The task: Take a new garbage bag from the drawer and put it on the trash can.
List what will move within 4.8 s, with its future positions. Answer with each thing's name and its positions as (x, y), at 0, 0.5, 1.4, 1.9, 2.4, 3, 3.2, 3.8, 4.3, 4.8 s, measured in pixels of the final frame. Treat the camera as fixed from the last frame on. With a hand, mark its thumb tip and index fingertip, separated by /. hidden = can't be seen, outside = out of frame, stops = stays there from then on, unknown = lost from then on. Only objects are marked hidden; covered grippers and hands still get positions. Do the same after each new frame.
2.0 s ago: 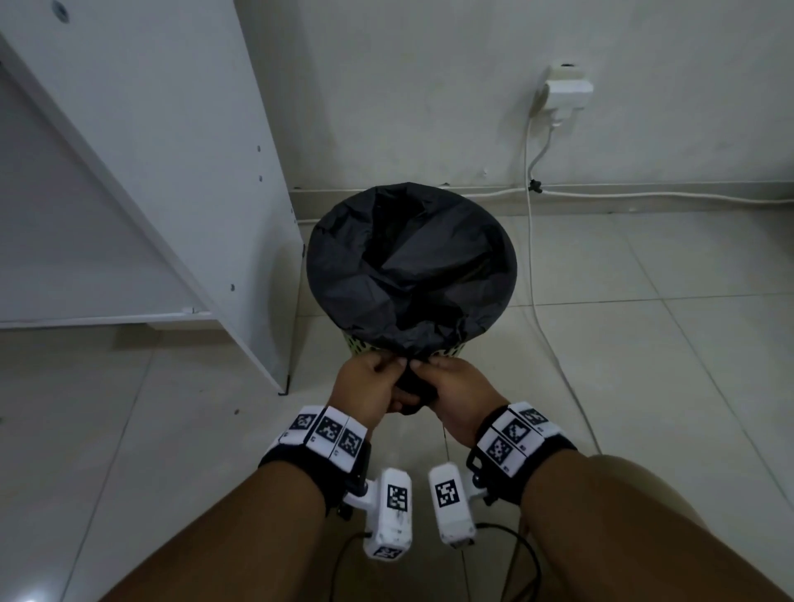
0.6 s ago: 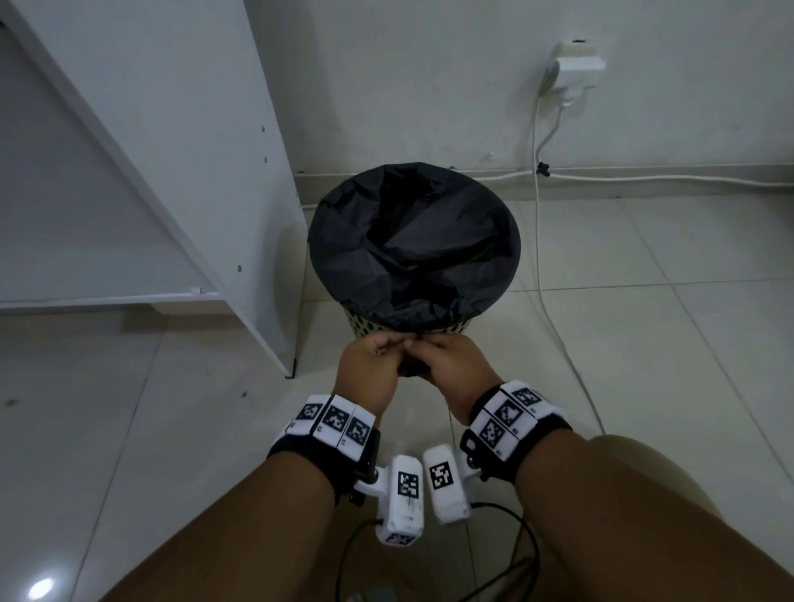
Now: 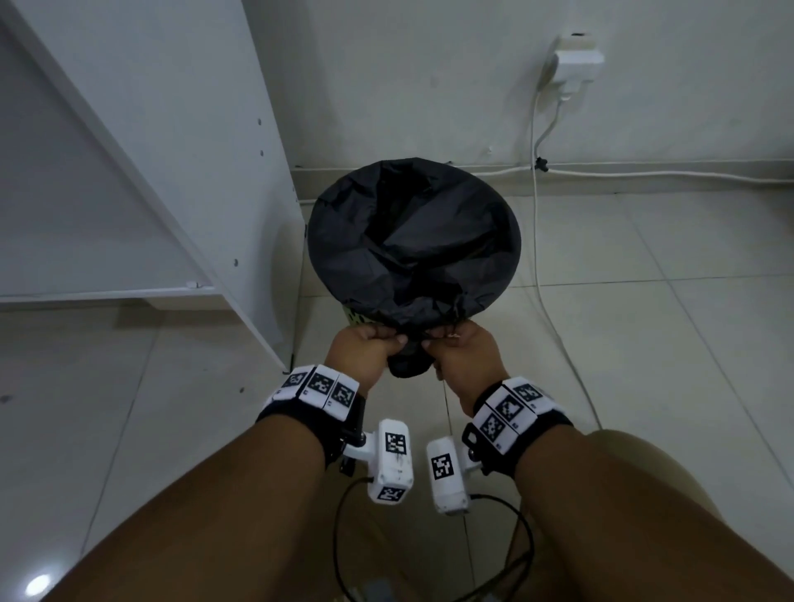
left hand: (401, 338)/(400, 335) (403, 341)/(415, 335) (413, 344)/(410, 343) (408, 341)/(412, 331) (410, 341)/(416, 334) (404, 335)/(413, 335) (402, 331)/(398, 336) (366, 335)/(362, 345) (346, 323)/(348, 325) (346, 314)/(351, 313)
right hand: (428, 345)/(430, 343) (408, 339)/(401, 349) (416, 337)/(421, 339) (421, 353)/(408, 339) (423, 338)/(433, 343) (415, 329)/(411, 335) (413, 334)/(405, 334) (429, 329)/(430, 309) (399, 334)/(407, 326) (396, 329)/(401, 322)

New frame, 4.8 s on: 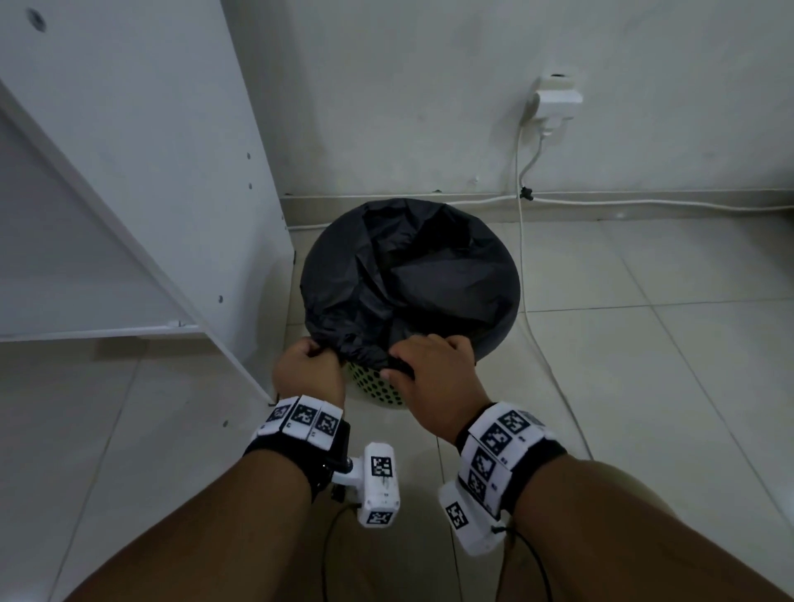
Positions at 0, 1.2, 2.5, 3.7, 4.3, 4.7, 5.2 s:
left hand: (333, 349)/(338, 349) (353, 319)/(344, 318) (349, 314)/(349, 323) (349, 315)/(345, 314) (346, 311)/(351, 322) (347, 311)/(357, 319) (343, 307)/(351, 322)
right hand: (383, 367)/(389, 358) (385, 357)/(389, 349) (420, 361)/(441, 361) stops

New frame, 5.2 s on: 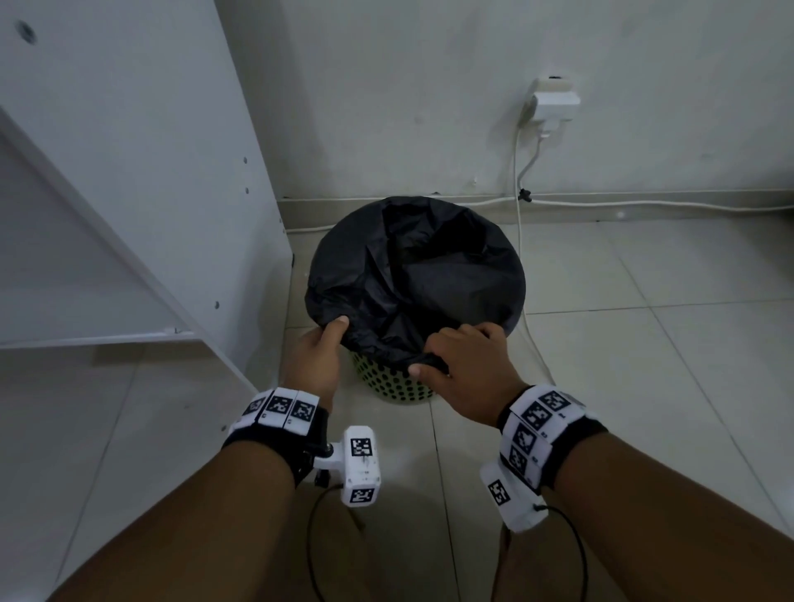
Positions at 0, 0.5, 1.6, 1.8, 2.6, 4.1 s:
black garbage bag: (416, 279) (408, 286) (398, 293) (399, 292) (396, 290) (390, 290)
green perforated trash can: (413, 309) (408, 315) (397, 322) (398, 321) (396, 318) (390, 315)
left hand: (340, 313)/(348, 327) (364, 329)/(361, 337) (335, 334)/(334, 327) (341, 325)/(342, 326) (359, 342)/(359, 342) (357, 349)/(356, 349)
right hand: (413, 365)/(435, 364) (487, 317)/(522, 312) (460, 337)/(453, 337) (454, 342)/(450, 340) (432, 356)/(433, 351) (427, 361)/(428, 352)

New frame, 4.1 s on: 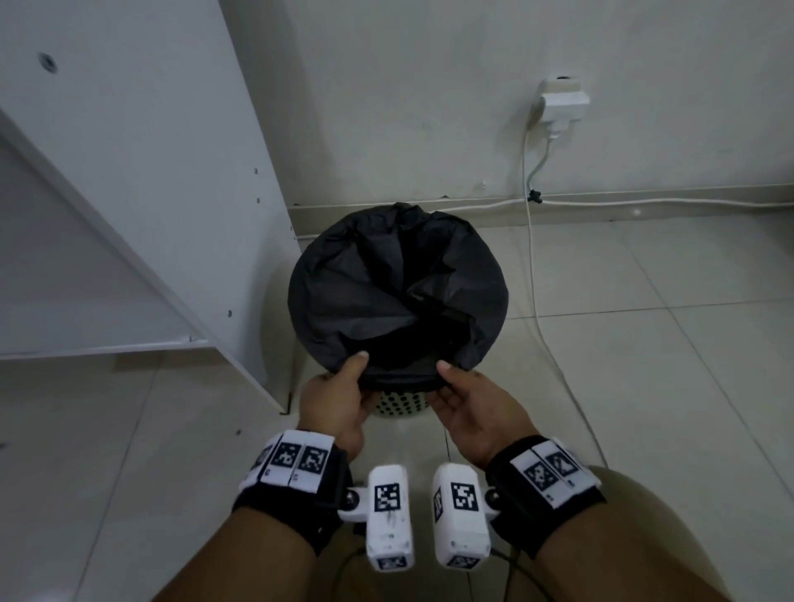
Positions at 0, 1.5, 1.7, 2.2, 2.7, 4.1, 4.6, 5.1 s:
black garbage bag: (398, 295) (405, 299) (409, 300) (416, 309) (452, 365) (443, 395) (448, 400) (415, 361)
green perforated trash can: (398, 320) (405, 322) (409, 324) (416, 318) (452, 368) (421, 392) (426, 395) (415, 364)
left hand: (366, 355)/(365, 354) (367, 347)/(367, 350) (360, 358)/(360, 352) (384, 387)/(378, 376) (335, 337)/(346, 339) (301, 394)/(315, 392) (305, 393)/(322, 390) (299, 334)/(314, 331)
right hand: (435, 367)/(436, 357) (454, 359)/(459, 351) (465, 357)/(463, 354) (507, 339)/(503, 325) (541, 316)/(540, 298) (376, 327)/(394, 347) (383, 343)/(376, 354) (506, 316)/(534, 295)

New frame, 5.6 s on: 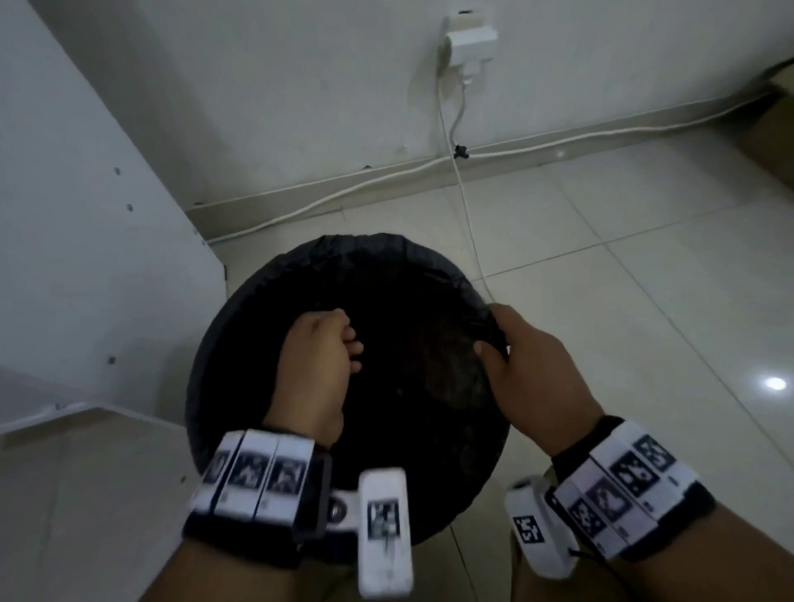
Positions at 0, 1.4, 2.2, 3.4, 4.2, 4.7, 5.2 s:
black garbage bag: (354, 387) (334, 336) (329, 352) (361, 381) (351, 361) (316, 329) (305, 333)
green perforated trash can: (351, 392) (334, 339) (329, 355) (349, 386) (341, 364) (316, 332) (306, 339)
left hand: (336, 311)/(353, 320) (325, 311)/(320, 311) (421, 304)/(400, 311) (213, 395)/(211, 344) (208, 371)/(207, 322) (186, 339)/(188, 305) (193, 397)/(184, 360)
right hand: (478, 339)/(473, 316) (456, 287)/(452, 276) (462, 303)/(458, 286) (373, 316)/(386, 323) (315, 339)/(314, 363) (427, 335)/(435, 313) (427, 335)/(411, 318)

